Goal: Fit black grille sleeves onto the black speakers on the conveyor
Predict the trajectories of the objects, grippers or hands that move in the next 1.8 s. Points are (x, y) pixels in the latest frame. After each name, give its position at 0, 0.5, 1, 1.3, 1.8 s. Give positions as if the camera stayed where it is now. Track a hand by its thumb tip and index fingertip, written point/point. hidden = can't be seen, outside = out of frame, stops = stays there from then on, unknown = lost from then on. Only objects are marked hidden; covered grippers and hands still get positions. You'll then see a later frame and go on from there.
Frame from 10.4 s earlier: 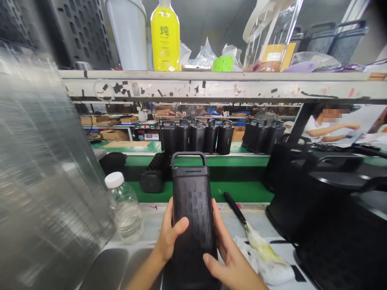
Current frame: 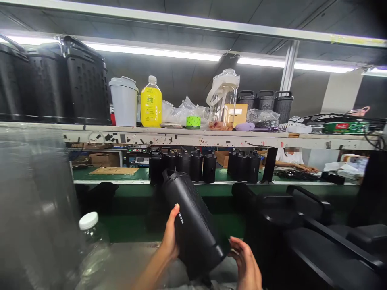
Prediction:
black speaker with carry handle: (192, 226) (180, 251) outside outside outside

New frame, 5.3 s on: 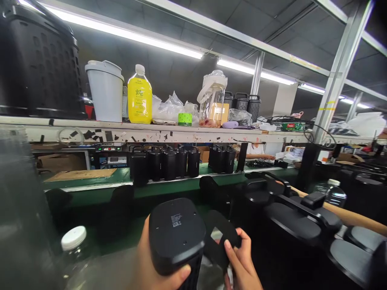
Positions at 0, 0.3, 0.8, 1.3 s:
black speaker with carry handle: (177, 246) (181, 252) hidden hidden
black oval pad with rectangular cutout: (220, 237) (253, 196) (184, 171) (234, 160)
white backing sheet: (215, 275) (232, 265) (180, 202) hidden
left hand: (187, 259)/(166, 210) (194, 272)/(171, 212) unknown
right hand: (225, 237)/(230, 231) (238, 206)/(241, 207) (187, 172)/(183, 178) (231, 162)/(238, 165)

